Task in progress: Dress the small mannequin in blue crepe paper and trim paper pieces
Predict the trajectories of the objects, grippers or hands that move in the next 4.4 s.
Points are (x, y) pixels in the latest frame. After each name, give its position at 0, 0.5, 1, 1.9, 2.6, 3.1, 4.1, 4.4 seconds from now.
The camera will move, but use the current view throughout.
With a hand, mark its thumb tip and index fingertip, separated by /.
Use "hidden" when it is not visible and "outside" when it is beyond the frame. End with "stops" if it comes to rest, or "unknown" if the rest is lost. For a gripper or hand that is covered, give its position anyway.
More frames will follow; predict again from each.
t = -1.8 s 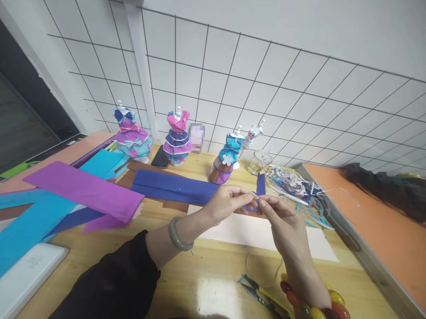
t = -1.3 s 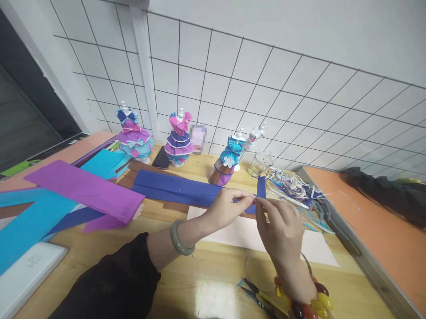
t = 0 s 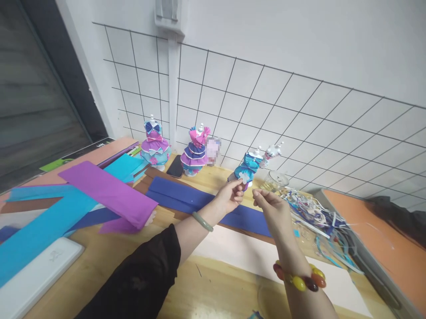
small white piece of tape: (252, 189) (242, 181) (243, 179) (244, 179) (243, 178) (244, 178) (246, 179) hidden
right hand: (253, 192)/(252, 193) (246, 182)/(243, 182) (245, 181)/(244, 181) (245, 184)/(244, 183) (246, 182)/(245, 176) (250, 180)/(248, 176) (250, 180)/(247, 178) (263, 182)/(260, 180)

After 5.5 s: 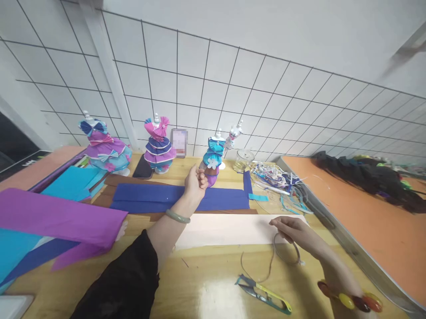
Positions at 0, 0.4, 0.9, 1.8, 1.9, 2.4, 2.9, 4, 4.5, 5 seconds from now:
left hand: (197, 166)/(201, 171) (199, 166)/(201, 172) (197, 166)/(199, 170) (199, 167)/(202, 171) (200, 166)/(205, 170) (211, 166)/(208, 171) (211, 167)/(209, 171) (210, 168)/(210, 172) (209, 169)/(209, 174) (210, 174)/(209, 177)
right hand: (273, 221)/(278, 234) (275, 201)/(273, 204) (280, 191)/(277, 193) (273, 194)/(275, 200) (272, 191)/(272, 195) (223, 172)/(223, 173) (214, 166)/(212, 165) (214, 166)/(218, 163) (215, 164)/(220, 164) (225, 130)/(225, 124)

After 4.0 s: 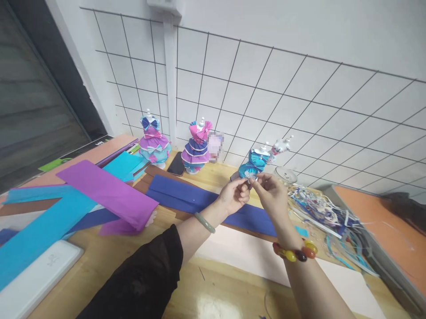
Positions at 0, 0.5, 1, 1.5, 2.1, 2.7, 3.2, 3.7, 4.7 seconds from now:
left hand: (246, 180)/(245, 184) (245, 181)/(244, 186) (245, 187)/(243, 189) (247, 186)/(244, 188) (252, 185)/(245, 186) (250, 182)/(242, 185) (254, 186)/(246, 188) (253, 186)/(245, 188) (238, 171)/(236, 180)
right hand: (252, 180)/(256, 177) (254, 177)/(258, 178) (276, 143)/(275, 137) (266, 144)/(263, 143) (271, 142)/(266, 141) (267, 146)/(265, 145) stops

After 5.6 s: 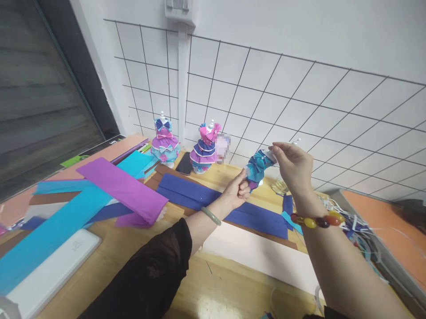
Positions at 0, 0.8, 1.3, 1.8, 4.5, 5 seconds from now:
left hand: (246, 171)/(242, 183) (253, 180)/(246, 185) (251, 180)/(246, 184) (254, 182)/(247, 185) (247, 186)/(245, 191) (254, 188)/(250, 198)

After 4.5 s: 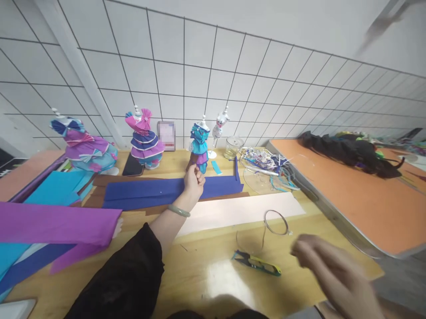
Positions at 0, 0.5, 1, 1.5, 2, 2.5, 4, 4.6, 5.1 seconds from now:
left hand: (198, 165)/(197, 170) (203, 165)/(202, 174) (204, 164)/(203, 172) (204, 166)/(203, 173) (207, 165)/(206, 173) (208, 166)/(207, 173) (240, 240)/(246, 243) (245, 252)/(238, 251) (246, 243)/(253, 241)

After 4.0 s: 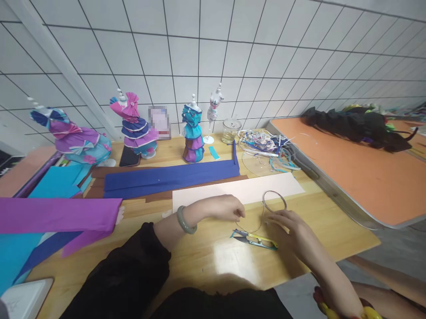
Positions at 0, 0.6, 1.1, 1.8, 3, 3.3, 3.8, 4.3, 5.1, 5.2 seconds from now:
left hand: (238, 219)/(243, 222) (242, 230)/(235, 229) (242, 222)/(251, 219) (231, 208)/(236, 200) (249, 210)/(249, 201) (249, 210)/(249, 201) (249, 205)/(248, 198) (252, 204)/(252, 197) (255, 210)/(257, 200) (254, 210)/(256, 200)
right hand: (273, 224)/(265, 220) (264, 222)/(263, 230) (263, 207)/(267, 215) (256, 208)/(258, 215) (252, 212)/(250, 219) (253, 211)/(254, 220) (262, 227)/(258, 229) (258, 210)/(253, 209) (255, 207)/(251, 212) (255, 207)/(251, 211)

